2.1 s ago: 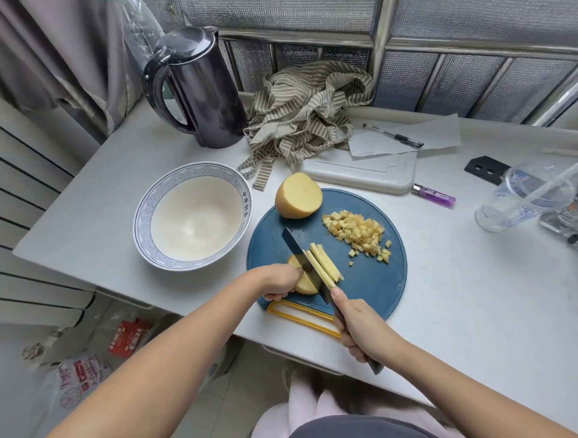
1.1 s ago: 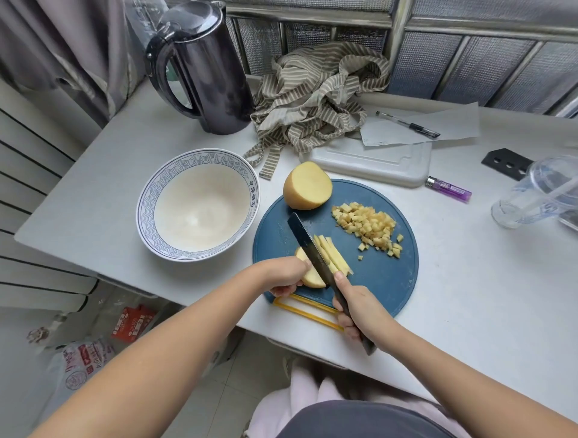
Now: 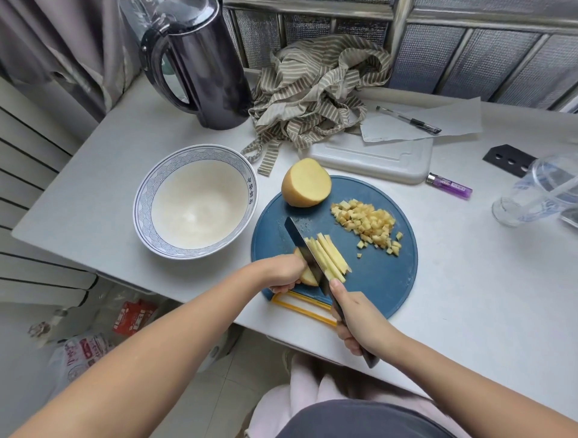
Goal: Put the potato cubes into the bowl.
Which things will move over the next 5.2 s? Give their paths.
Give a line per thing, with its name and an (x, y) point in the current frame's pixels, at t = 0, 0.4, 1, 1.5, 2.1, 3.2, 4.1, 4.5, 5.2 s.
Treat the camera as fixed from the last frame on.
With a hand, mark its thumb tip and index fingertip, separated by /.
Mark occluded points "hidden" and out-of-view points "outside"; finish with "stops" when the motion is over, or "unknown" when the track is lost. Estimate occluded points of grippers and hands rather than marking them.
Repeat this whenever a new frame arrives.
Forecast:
black kitchen knife: (325, 284) (322, 279) (334, 287) (333, 291) (325, 285) (331, 287) (328, 288) (320, 282) (310, 274)
right hand: (331, 278)/(345, 314) (327, 277)/(339, 312) (342, 279)/(353, 317) (341, 283)/(353, 321) (332, 277)/(343, 313) (339, 278)/(352, 317) (335, 277)/(346, 317) (326, 270)/(336, 308) (317, 270)/(322, 310)

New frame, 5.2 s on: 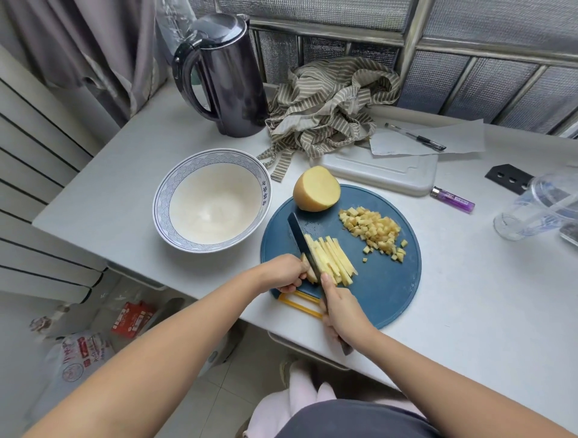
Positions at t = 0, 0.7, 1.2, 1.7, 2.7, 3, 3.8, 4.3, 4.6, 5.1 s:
black kitchen knife: (317, 274) (343, 246) (338, 273) (371, 267) (402, 252) (384, 268) (367, 289) (394, 276) (389, 265) (374, 265)
bunch of potato strips: (329, 261) (326, 263) (331, 264) (328, 260) (343, 267) (335, 264) (324, 255) (327, 250) (320, 253) (315, 256)
left hand: (306, 264)/(302, 276) (293, 208)/(291, 210) (335, 258)/(337, 259) (311, 212)/(321, 214) (357, 256)/(349, 256) (342, 256)/(343, 252) (335, 258)/(293, 252) (349, 261)/(302, 241) (331, 272)/(304, 233) (319, 278)/(311, 228)
right hand: (324, 271)/(327, 309) (338, 268)/(365, 281) (345, 285)/(359, 286) (401, 286)/(415, 292) (415, 281)/(426, 286) (390, 292)/(405, 299) (368, 312)/(377, 321) (399, 302)/(411, 308) (384, 271)/(408, 291) (375, 270)/(395, 296)

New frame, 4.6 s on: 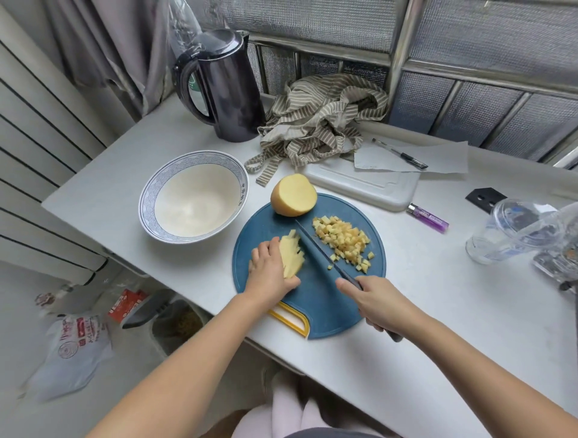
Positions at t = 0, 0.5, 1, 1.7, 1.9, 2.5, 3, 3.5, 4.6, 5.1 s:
black kitchen knife: (342, 273) (330, 272) (311, 290) (319, 267) (316, 269) (315, 271) (318, 284) (322, 282) (315, 270) (326, 282)
bunch of potato strips: (288, 256) (281, 259) (275, 260) (292, 261) stops
left hand: (296, 276)/(275, 236) (283, 280)/(280, 231) (285, 276)/(284, 241) (302, 275)/(300, 243) (302, 277)/(299, 244) (303, 278)/(293, 251) (304, 274)/(293, 248) (302, 270)/(294, 250) (305, 275)/(292, 250) (304, 278)/(292, 248)
right hand: (337, 279)/(357, 301) (329, 276)/(347, 305) (312, 298)/(327, 325) (327, 272)/(338, 307) (320, 276)/(333, 312) (319, 278)/(328, 312) (321, 292)/(338, 323) (328, 282)/(338, 317) (321, 273)/(332, 306) (334, 283)/(342, 320)

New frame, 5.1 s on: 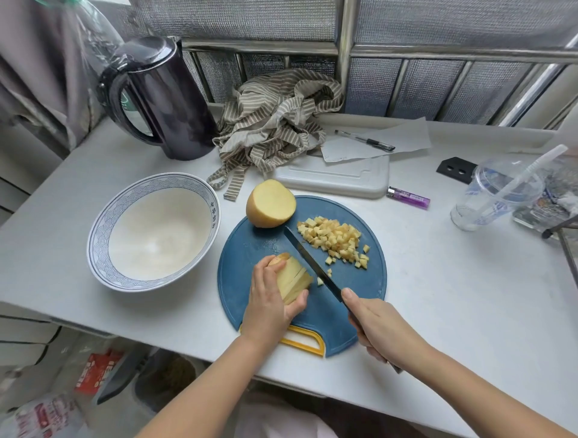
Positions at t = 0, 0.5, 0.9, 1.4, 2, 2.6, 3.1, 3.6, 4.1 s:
black kitchen knife: (333, 289) (326, 297) (318, 293) (318, 291) (322, 292) (325, 291) (323, 292) (314, 286) (334, 289)
left hand: (305, 290)/(284, 261) (299, 287)/(283, 261) (300, 282)/(281, 262) (301, 280)/(283, 261) (295, 279)/(285, 263) stops
right hand: (343, 288)/(361, 327) (333, 296)/(347, 337) (327, 294)/(347, 333) (328, 298)/(348, 330) (331, 296)/(346, 329) (334, 284)/(354, 323) (330, 286)/(348, 325) (320, 284)/(336, 320) (343, 287)/(359, 328)

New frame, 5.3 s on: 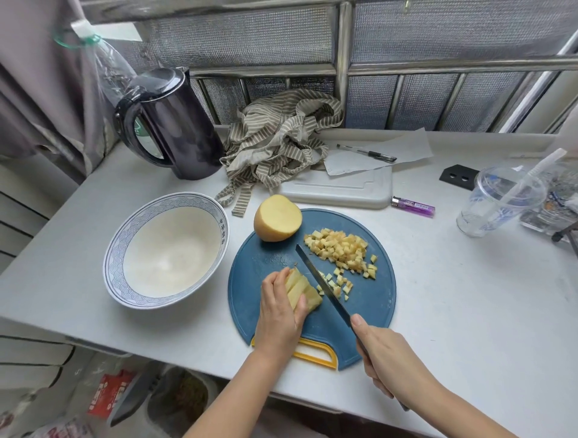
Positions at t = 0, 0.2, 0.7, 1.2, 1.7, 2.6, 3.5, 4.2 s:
black kitchen knife: (344, 315) (342, 314) (341, 311) (325, 308) (332, 314) (325, 308) (330, 299) (332, 305)
left hand: (304, 294)/(288, 267) (316, 307)/(288, 269) (310, 293)/(290, 270) (305, 290)/(285, 273) (301, 288)/(289, 272) (299, 290)/(287, 273) (302, 289)/(290, 273) (297, 293)/(289, 273)
right hand: (352, 312)/(368, 354) (350, 312)/(364, 355) (349, 312)/(363, 354) (335, 312)/(355, 348) (341, 311)/(359, 351) (330, 309)/(352, 341) (336, 293)/(359, 324) (339, 304)/(358, 341)

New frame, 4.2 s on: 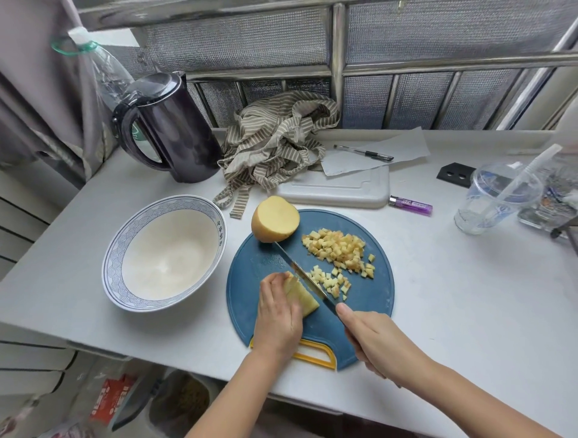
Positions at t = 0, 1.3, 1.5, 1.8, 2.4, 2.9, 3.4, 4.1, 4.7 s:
black kitchen knife: (329, 304) (325, 315) (322, 317) (318, 316) (320, 316) (317, 313) (308, 296) (327, 299) (318, 306)
left hand: (294, 293)/(287, 274) (297, 294)/(285, 276) (297, 295)/(284, 276) (297, 294)/(284, 276) (296, 296)/(284, 277) (296, 295)/(283, 279) (298, 296)/(285, 277) (308, 305)/(284, 275) (303, 318)/(281, 277)
right hand: (336, 303)/(356, 341) (333, 309)/(352, 348) (329, 312)/(348, 351) (324, 317)/(342, 355) (325, 311)/(346, 348) (322, 308)/(344, 347) (311, 290)/(330, 320) (334, 293)/(356, 329) (323, 302)/(344, 336)

